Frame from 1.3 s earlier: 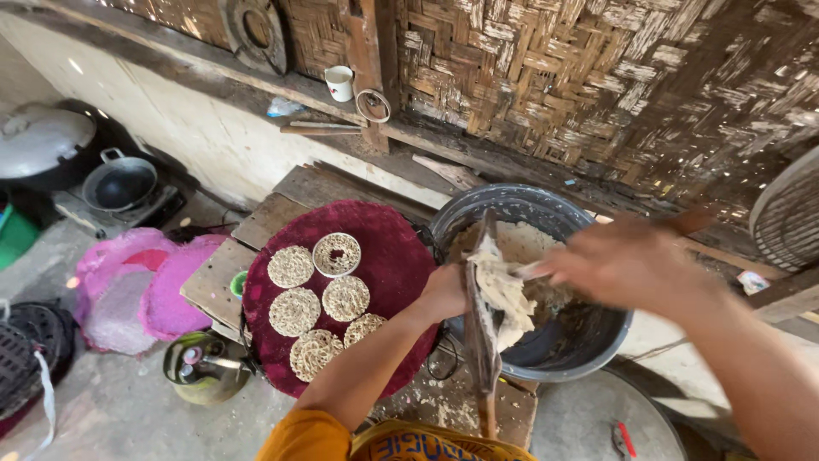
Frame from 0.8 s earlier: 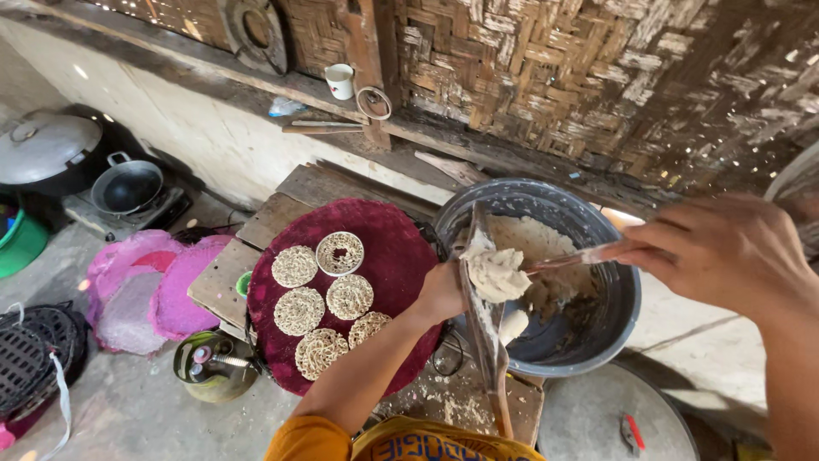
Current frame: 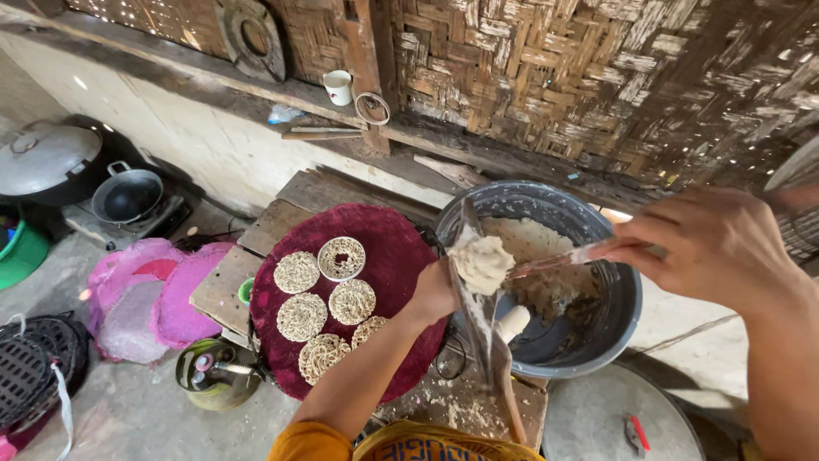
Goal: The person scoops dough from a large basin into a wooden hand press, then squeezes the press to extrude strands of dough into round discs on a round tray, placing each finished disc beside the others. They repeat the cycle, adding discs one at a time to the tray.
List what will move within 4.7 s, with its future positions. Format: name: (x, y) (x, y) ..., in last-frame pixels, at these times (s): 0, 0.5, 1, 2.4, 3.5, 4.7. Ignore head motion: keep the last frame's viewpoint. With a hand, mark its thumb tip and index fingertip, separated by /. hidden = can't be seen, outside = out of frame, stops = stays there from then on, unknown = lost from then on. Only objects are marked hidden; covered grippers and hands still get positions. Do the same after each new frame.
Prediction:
wooden press body with metal cylinder: (473, 279) (475, 276) (479, 266) (474, 269) (492, 257) (468, 246)
wooden press handle with white plunger: (495, 353) (489, 353) (490, 337) (485, 346) (518, 324) (492, 327)
long wooden-handled spatula: (601, 250) (612, 232) (625, 223) (577, 248) (586, 294) (579, 277)
left hand: (477, 280)/(468, 266) (476, 277)/(468, 262) (477, 271)/(466, 259) (482, 275)/(474, 258) (502, 247)/(500, 226) (478, 235)/(486, 221)
right hand: (610, 263)/(625, 240) (574, 252)/(595, 238) (594, 241)/(611, 225) (515, 274)/(535, 262) (565, 277)/(585, 274) (576, 276)/(585, 278)

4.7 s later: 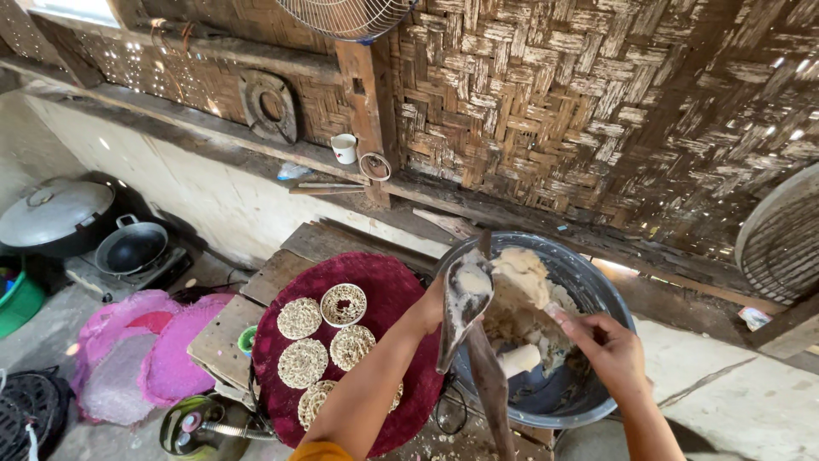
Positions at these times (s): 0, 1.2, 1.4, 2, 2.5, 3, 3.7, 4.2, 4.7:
wooden press body with metal cylinder: (466, 295) (360, 271) (344, 288) (376, 345) (368, 355) (327, 305) (382, 312) (386, 318) (389, 318)
wooden press handle with white plunger: (491, 376) (466, 357) (477, 363) (465, 315) (385, 340) (374, 271) (411, 297) (413, 305) (415, 306)
long wooden-handled spatula: (573, 325) (595, 371) (593, 387) stops
left hand: (474, 284)/(482, 271) (393, 291)/(391, 270) (384, 303)/(394, 275) (388, 370)/(389, 328) (376, 383)/(375, 350) (232, 216)/(292, 153) (312, 215)/(332, 212) (328, 220)/(344, 221) (333, 211)/(356, 212)
right hand: (570, 325)/(579, 327) (551, 351)/(561, 349) (494, 364)/(484, 335) (454, 370)/(477, 268) (386, 412)/(395, 328) (451, 353)/(408, 337) (451, 344)/(460, 344) (447, 358)/(459, 367) (448, 361)/(454, 364)

